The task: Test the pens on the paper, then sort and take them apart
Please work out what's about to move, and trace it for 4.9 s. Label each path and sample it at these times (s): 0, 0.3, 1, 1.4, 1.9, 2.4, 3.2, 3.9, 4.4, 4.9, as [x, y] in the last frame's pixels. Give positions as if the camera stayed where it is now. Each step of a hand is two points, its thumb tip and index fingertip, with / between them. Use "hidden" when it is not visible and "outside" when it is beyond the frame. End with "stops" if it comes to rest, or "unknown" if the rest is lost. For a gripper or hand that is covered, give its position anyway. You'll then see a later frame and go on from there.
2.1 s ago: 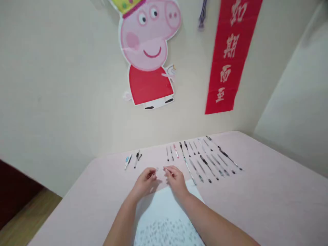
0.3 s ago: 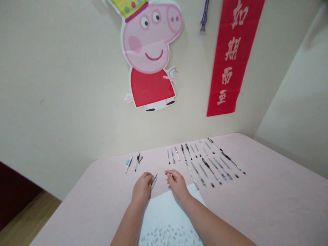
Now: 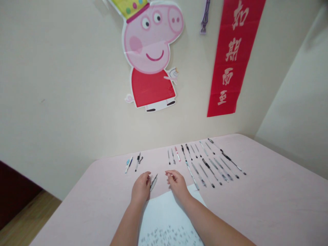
black ink refill: [155, 178] [155, 176] [163, 179] [162, 178] hidden hidden [156, 177] [157, 178] [157, 179] [161, 177]
left hand: [148, 180]/[151, 174] [154, 180]/[155, 173] [159, 184]/[163, 176] [159, 183]/[165, 178] [160, 183]/[165, 182] [160, 182]/[164, 181] [156, 181]/[160, 180] [151, 183]/[154, 182] [150, 183]/[153, 182] [157, 180]/[158, 178]
right hand: [168, 174]/[164, 173] [165, 177]/[162, 174] [165, 175]/[165, 173] [165, 175]/[165, 173] [162, 178]/[161, 176] [163, 180]/[159, 178] [162, 178]/[159, 177] [164, 176]/[161, 175] stops

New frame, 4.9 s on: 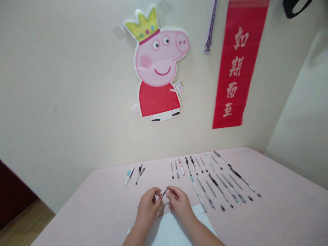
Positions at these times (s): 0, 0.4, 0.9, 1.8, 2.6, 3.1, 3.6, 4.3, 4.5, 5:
clear gel pen barrel: [157, 200] [156, 201] [158, 199] [156, 201] [157, 198] [160, 202] [160, 201] [160, 204] [164, 200] [172, 191]
black ink refill: [165, 193] [167, 195] [172, 189] [162, 196] [160, 194] [141, 192] [149, 188] [155, 190] [156, 190] [159, 193]
left hand: [160, 196]/[161, 194] [162, 196]/[163, 196] [158, 196]/[159, 203] [160, 202]/[163, 203] [157, 199]/[160, 200] [141, 203]/[141, 203] [152, 198]/[152, 195] [164, 197]/[161, 199] [160, 192]/[160, 201] [159, 196]/[159, 201]
right hand: [166, 192]/[166, 189] [172, 187]/[169, 193] [177, 183]/[174, 187] [165, 194]/[161, 194] [163, 197]/[160, 193] [162, 198]/[161, 191] [163, 199]/[160, 193] [163, 203]/[160, 203] [165, 196]/[164, 198] [170, 189]/[170, 191]

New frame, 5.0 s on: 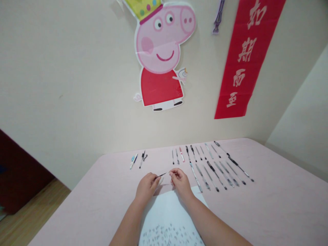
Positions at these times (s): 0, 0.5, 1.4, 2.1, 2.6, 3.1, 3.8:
right hand: [170, 172]/[170, 174] [169, 173]/[169, 175] [170, 172]/[169, 171] [167, 175]/[166, 175] [174, 169]/[173, 172] [176, 167]/[175, 170] [173, 169]/[173, 171]

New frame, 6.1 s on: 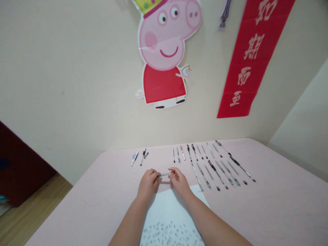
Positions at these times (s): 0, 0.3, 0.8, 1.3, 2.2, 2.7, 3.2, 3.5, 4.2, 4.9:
clear gel pen barrel: [165, 175] [164, 175] [164, 175] [164, 175] [164, 174] [164, 175] [166, 173] [165, 173] [171, 183] [163, 180]
left hand: [160, 177]/[162, 176] [159, 178]/[163, 177] [159, 177]/[162, 176] [160, 177]/[163, 177] [159, 177]/[162, 177] [160, 178]/[163, 175] [163, 178]/[165, 179] [161, 177]/[163, 177] [172, 184]/[176, 182] [166, 177]/[165, 176]
right hand: [168, 173]/[168, 173] [167, 175]/[166, 175] [167, 174]/[166, 172] [168, 173]/[167, 175] [167, 174]/[166, 172] [169, 172]/[169, 177] [172, 169]/[169, 167] [172, 169]/[169, 168] [175, 166]/[172, 169] [159, 194]/[160, 170]

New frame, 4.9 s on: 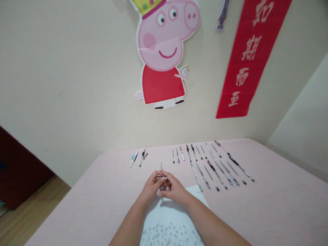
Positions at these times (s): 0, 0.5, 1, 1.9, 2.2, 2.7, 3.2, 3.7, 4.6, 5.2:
clear gel pen barrel: [162, 181] [163, 180] [164, 180] [186, 174] [192, 186] [191, 188] [190, 188] [190, 188] [190, 189] [193, 195]
left hand: [166, 177]/[164, 177] [167, 179]/[165, 180] [166, 179]/[165, 181] [167, 180]/[168, 182] [166, 181]/[164, 192] [165, 191]/[172, 194] stops
right hand: [158, 195]/[160, 170] [160, 193]/[160, 177] [164, 181]/[161, 173] [178, 174]/[177, 179] [181, 186]/[180, 190] [183, 194]/[182, 195] [182, 194]/[180, 195] [183, 194]/[181, 196] [184, 196]/[182, 197] [181, 190]/[178, 190]

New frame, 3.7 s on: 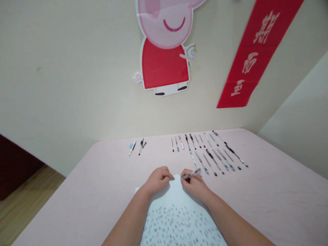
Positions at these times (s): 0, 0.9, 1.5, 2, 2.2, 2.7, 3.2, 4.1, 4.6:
clear gel pen barrel: [191, 174] [191, 175] [193, 180] [186, 182] [185, 184] [185, 181] [167, 158] [166, 144] [165, 143]
left hand: [167, 179]/[175, 180] [166, 179]/[175, 180] [166, 178]/[174, 180] [169, 177]/[176, 176] [182, 181]/[185, 177] [191, 200]/[190, 183] [169, 172]/[172, 162] [168, 150]/[170, 149] [166, 149]/[167, 145]
right hand: [184, 180]/[182, 182] [185, 181]/[183, 183] [182, 176]/[179, 176] [179, 176]/[175, 169] [182, 178]/[176, 167] [186, 181]/[177, 164] [183, 174]/[180, 158] stops

